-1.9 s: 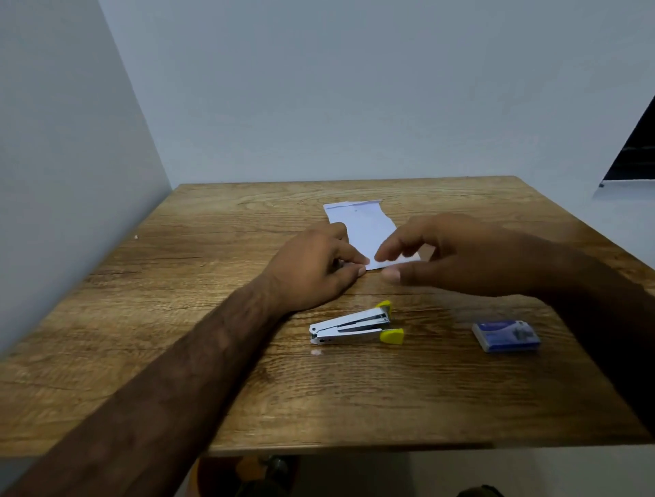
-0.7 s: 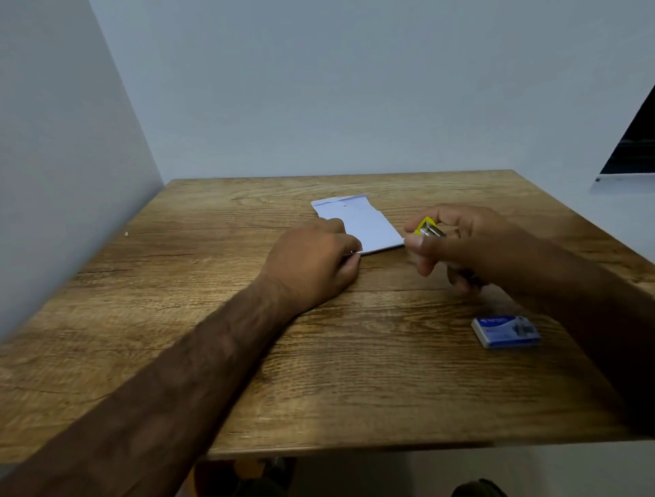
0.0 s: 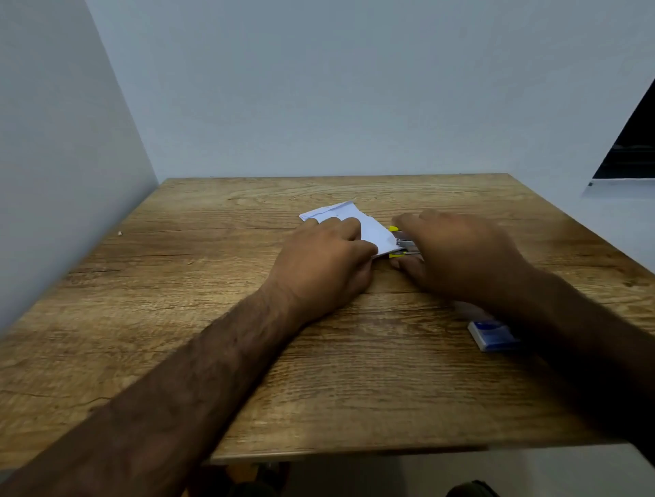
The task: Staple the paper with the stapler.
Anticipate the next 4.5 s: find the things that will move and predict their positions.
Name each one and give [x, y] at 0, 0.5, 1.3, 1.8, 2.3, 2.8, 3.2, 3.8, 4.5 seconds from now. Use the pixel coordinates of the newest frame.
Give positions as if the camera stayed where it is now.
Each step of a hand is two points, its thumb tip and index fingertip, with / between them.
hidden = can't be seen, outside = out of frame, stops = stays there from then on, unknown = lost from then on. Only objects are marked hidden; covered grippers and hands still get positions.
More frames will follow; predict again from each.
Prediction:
white folded paper: [353, 225] [349, 224] [347, 224] [357, 227] [363, 231] [363, 237] [369, 238] [511, 226] [520, 191]
silver and yellow stapler: [408, 245] [393, 247] [395, 247] [407, 259] [392, 313] [395, 326] stops
left hand: [373, 254]/[367, 258] [372, 254]/[362, 260] [371, 254]/[362, 261] [375, 259]/[369, 263] [374, 263]/[379, 258] [374, 273]/[379, 267] [362, 268]/[369, 260] [504, 252]/[501, 244] [502, 215]/[512, 209]
right hand: [392, 258]/[396, 227] [386, 263]/[403, 247] [380, 261]/[390, 237] [382, 279]/[395, 242] [363, 339]/[360, 297] [383, 255]/[371, 231] [386, 252]/[376, 231] [521, 246]/[509, 226] [542, 211]/[520, 198]

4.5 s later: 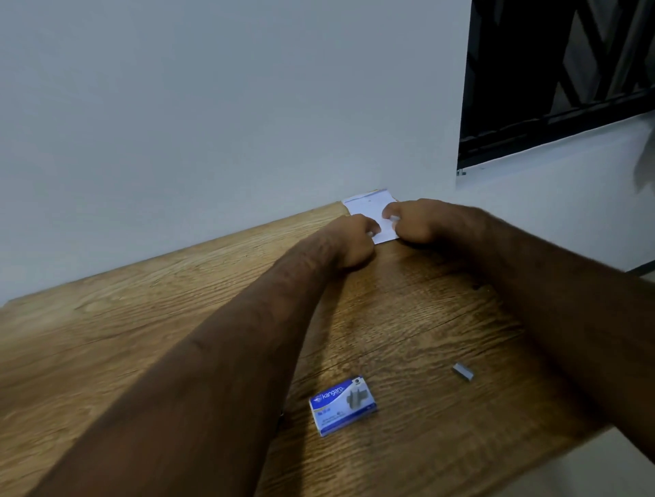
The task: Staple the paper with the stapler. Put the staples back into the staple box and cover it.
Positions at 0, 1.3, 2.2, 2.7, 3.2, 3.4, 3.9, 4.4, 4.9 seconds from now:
white folded paper: [374, 213] [384, 224] [368, 218] stops
blue staple box: [343, 405] [343, 405] [343, 405] [343, 405] [344, 399] [342, 399] [341, 402] [268, 428] [263, 410]
left hand: [362, 242]/[376, 231] [335, 345]/[333, 313] [356, 395]/[341, 346] [366, 453]/[348, 349] [354, 435]/[346, 360] [350, 432]/[345, 362] [315, 439]/[325, 382] [240, 464]/[253, 405] [240, 437]/[251, 400]
right hand: [401, 225]/[385, 215] [423, 283]/[404, 239] [394, 237]/[388, 209] [470, 404]/[445, 350] [454, 398]/[447, 392] [419, 404]/[416, 393] [378, 365]/[360, 375] [299, 411]/[282, 410] [290, 389]/[266, 391]

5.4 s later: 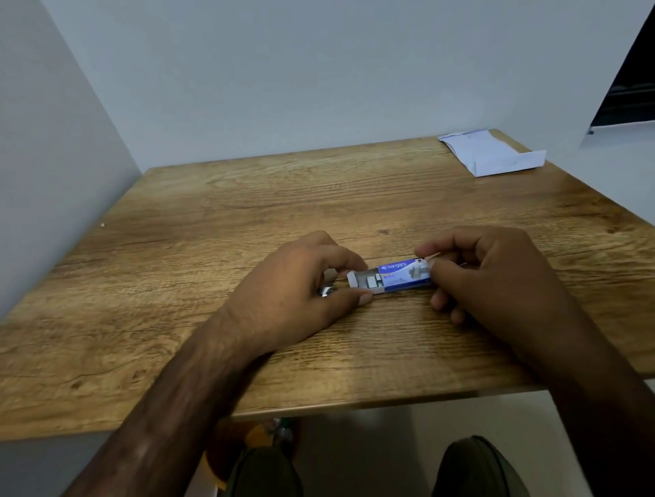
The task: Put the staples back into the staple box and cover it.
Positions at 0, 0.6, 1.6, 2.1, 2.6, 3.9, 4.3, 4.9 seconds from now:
silver and yellow stapler: [325, 292] [325, 292] [325, 292] [325, 292] [325, 292] [325, 292] [325, 292] [293, 304]
blue staple box: [401, 275] [398, 277] [361, 284] [358, 290] [362, 292] [379, 280] [370, 282] [365, 284]
small strip of staples: hidden hidden [374, 260] [353, 279] hidden hidden hidden hidden
left hand: [369, 292]/[371, 267] [362, 290]/[366, 267] [352, 296]/[350, 267] [354, 301]/[343, 245] [353, 300]/[343, 240] [360, 289]/[359, 273] [365, 304]/[358, 249] [297, 326]/[292, 301]
right hand: [432, 259]/[419, 251] [421, 263]/[408, 249] [378, 281]/[359, 252] [351, 287]/[334, 268] [347, 296]/[336, 286] [388, 290]/[377, 272] [380, 297]/[369, 276] [383, 298]/[368, 276]

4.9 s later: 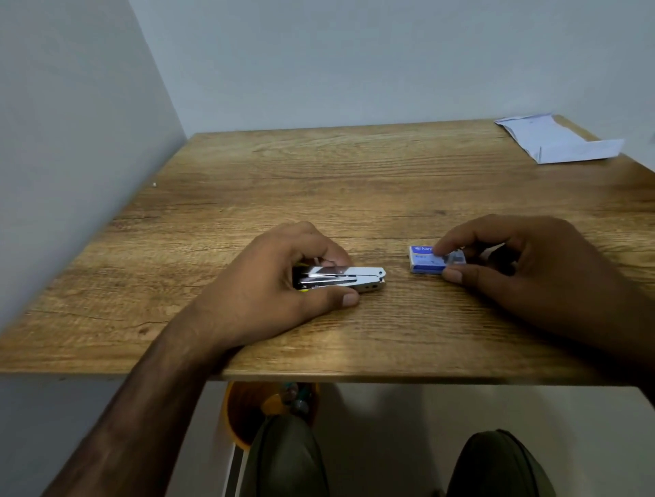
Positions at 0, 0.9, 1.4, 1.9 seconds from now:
silver and yellow stapler: [336, 279] [363, 284] [366, 191] [353, 144]
blue staple box: [436, 259] [372, 271] [369, 177] [354, 131]
left hand: [359, 296]/[353, 271] [355, 295]/[358, 264] [354, 191]/[356, 179] [339, 138]/[344, 126]
right hand: [448, 277]/[434, 253] [393, 293]/[370, 263] [384, 191]/[367, 177] [365, 137]/[350, 126]

